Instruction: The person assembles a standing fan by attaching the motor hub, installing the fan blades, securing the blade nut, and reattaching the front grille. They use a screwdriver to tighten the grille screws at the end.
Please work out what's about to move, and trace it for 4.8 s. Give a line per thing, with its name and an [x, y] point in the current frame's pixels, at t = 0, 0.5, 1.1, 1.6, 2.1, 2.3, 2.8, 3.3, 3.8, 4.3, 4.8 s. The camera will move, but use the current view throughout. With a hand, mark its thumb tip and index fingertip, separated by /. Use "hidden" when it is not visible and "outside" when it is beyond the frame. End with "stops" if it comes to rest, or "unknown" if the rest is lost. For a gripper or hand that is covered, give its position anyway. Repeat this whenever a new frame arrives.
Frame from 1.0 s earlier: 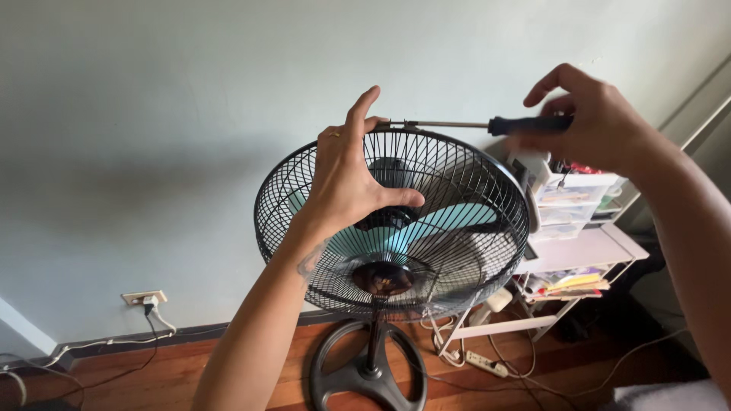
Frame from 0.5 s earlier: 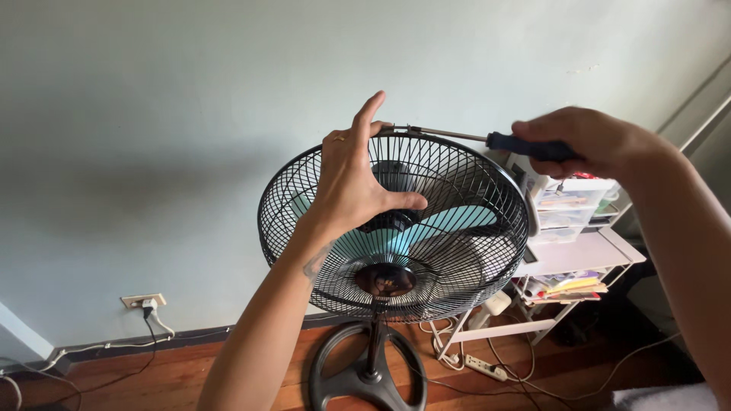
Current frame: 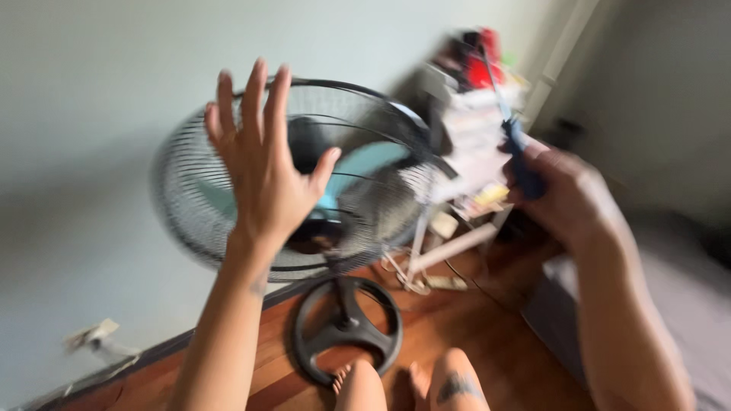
blue-handled screwdriver: [511, 126] [526, 275] [494, 179] [477, 176] [482, 178] [486, 179] [476, 163] stops
left hand: [342, 157]/[291, 90] [493, 290]/[496, 272] [481, 257]/[480, 236] [465, 281]/[462, 263] [455, 278]/[455, 260] [453, 279]/[451, 262] [460, 257]/[450, 238] [371, 293]/[385, 284] [299, 357]/[307, 348] [318, 366]/[321, 358] [321, 366]/[323, 362]
right hand: [530, 147]/[509, 152] [510, 293]/[503, 291] [481, 187]/[494, 191] [465, 182]/[472, 187] [471, 187]/[478, 187] [472, 192]/[480, 190] [463, 241]/[456, 236] [381, 307]/[378, 283] [342, 291]/[340, 262] [329, 275]/[328, 263] [333, 271]/[333, 264]

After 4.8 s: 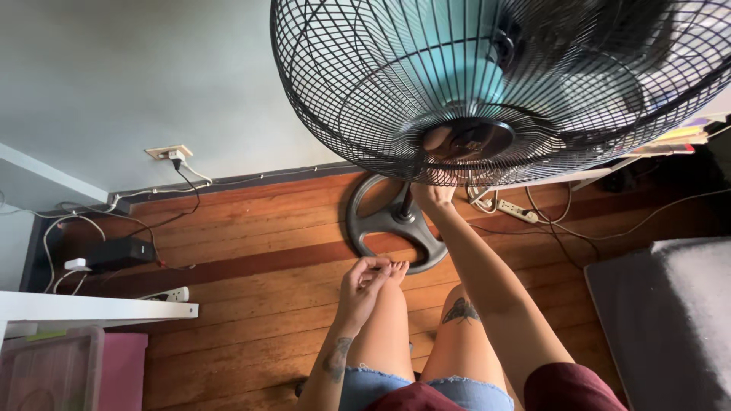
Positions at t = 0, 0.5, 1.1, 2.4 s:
black standing fan with teal blades: [468, 91] [468, 91] [468, 91] [451, 84]
left hand: [387, 269]/[388, 264] [395, 266]/[395, 262] [389, 278]/[387, 267] [347, 128]/[277, 96]
right hand: [416, 172]/[418, 165] [417, 192]/[423, 170] [509, 252]/[535, 230] [631, 150]/[648, 129]

